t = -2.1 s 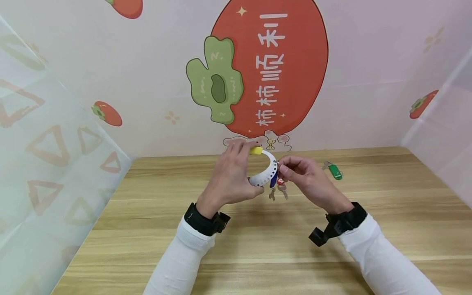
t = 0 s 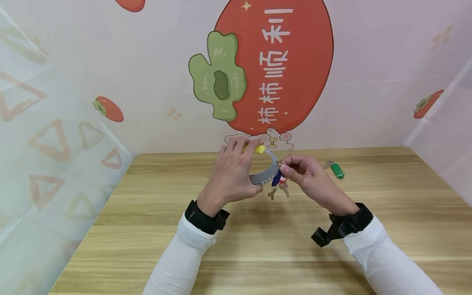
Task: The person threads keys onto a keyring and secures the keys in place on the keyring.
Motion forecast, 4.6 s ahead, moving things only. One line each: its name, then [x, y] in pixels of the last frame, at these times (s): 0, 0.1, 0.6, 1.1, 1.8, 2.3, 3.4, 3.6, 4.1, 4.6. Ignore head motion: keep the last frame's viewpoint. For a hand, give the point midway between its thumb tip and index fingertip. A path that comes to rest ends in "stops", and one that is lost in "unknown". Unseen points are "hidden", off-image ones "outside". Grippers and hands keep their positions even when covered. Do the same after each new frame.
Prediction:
metal keyring plate with yellow handle: [262, 166] [262, 166] [262, 166] [262, 168] [263, 172] [258, 170] [254, 172] stops
left hand: [258, 163] [259, 163] [259, 163] [259, 165] [260, 170] [254, 170] [249, 174] stops
right hand: [278, 170] [279, 171] [278, 172] [279, 170] [279, 169] [283, 166] [308, 169] [313, 169] [313, 170] [314, 176]

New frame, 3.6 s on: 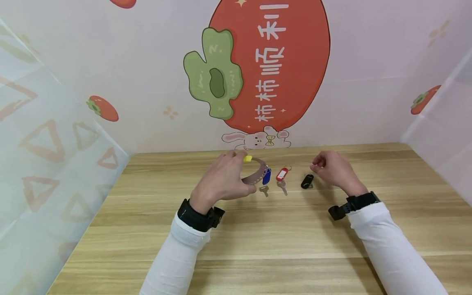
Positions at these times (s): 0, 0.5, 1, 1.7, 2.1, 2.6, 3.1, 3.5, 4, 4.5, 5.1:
key with black tag: [307, 182] [307, 182] [307, 182] [305, 177] [304, 170] [289, 180] [277, 188] [273, 188] stops
right hand: [311, 167] [311, 168] [312, 174] [306, 165] [302, 158] [288, 165] [276, 174] stops

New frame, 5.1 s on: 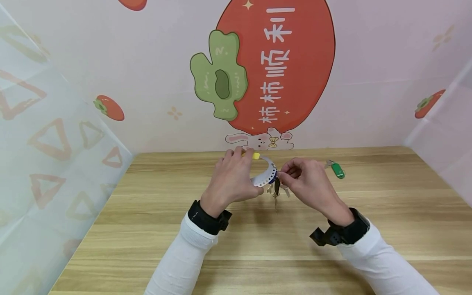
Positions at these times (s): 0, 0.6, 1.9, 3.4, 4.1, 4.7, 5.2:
key with black tag: [277, 190] [276, 191] [272, 183] [274, 185] [270, 180] stops

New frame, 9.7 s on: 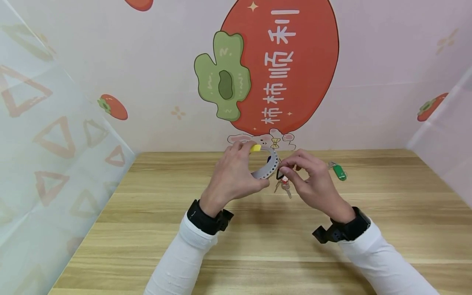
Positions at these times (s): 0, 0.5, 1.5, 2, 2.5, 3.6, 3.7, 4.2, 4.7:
metal keyring plate with yellow handle: [262, 163] [264, 165] [266, 166] [267, 168] [267, 168] stops
key with blue tag: [269, 161] [271, 162] [272, 165] [274, 168] [275, 168] stops
key with black tag: [280, 177] [280, 180] [281, 185] [280, 188] stops
left hand: [259, 163] [261, 165] [262, 166] [264, 168] [264, 169] stops

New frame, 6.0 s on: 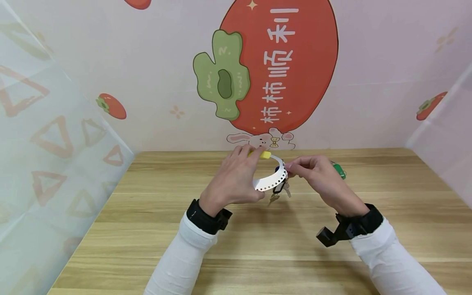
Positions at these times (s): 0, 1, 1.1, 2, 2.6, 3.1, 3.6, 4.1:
metal keyring plate with yellow handle: [268, 172] [263, 168] [262, 167] stops
key with blue tag: [277, 170] [271, 168] [270, 166] [266, 165] stops
key with black tag: [277, 189] [278, 183] [276, 183] [270, 184] [270, 182] [274, 181] stops
key with green tag: [339, 170] [339, 170] [339, 170] [339, 170] [338, 172] [340, 173] [334, 164] [312, 167]
left hand: [263, 170] [256, 168] [254, 168] [248, 165] [250, 164] [253, 164] [251, 166] [250, 165]
right hand: [282, 170] [305, 159] [310, 159] [337, 173] [341, 171] [344, 158] [336, 150] [313, 149]

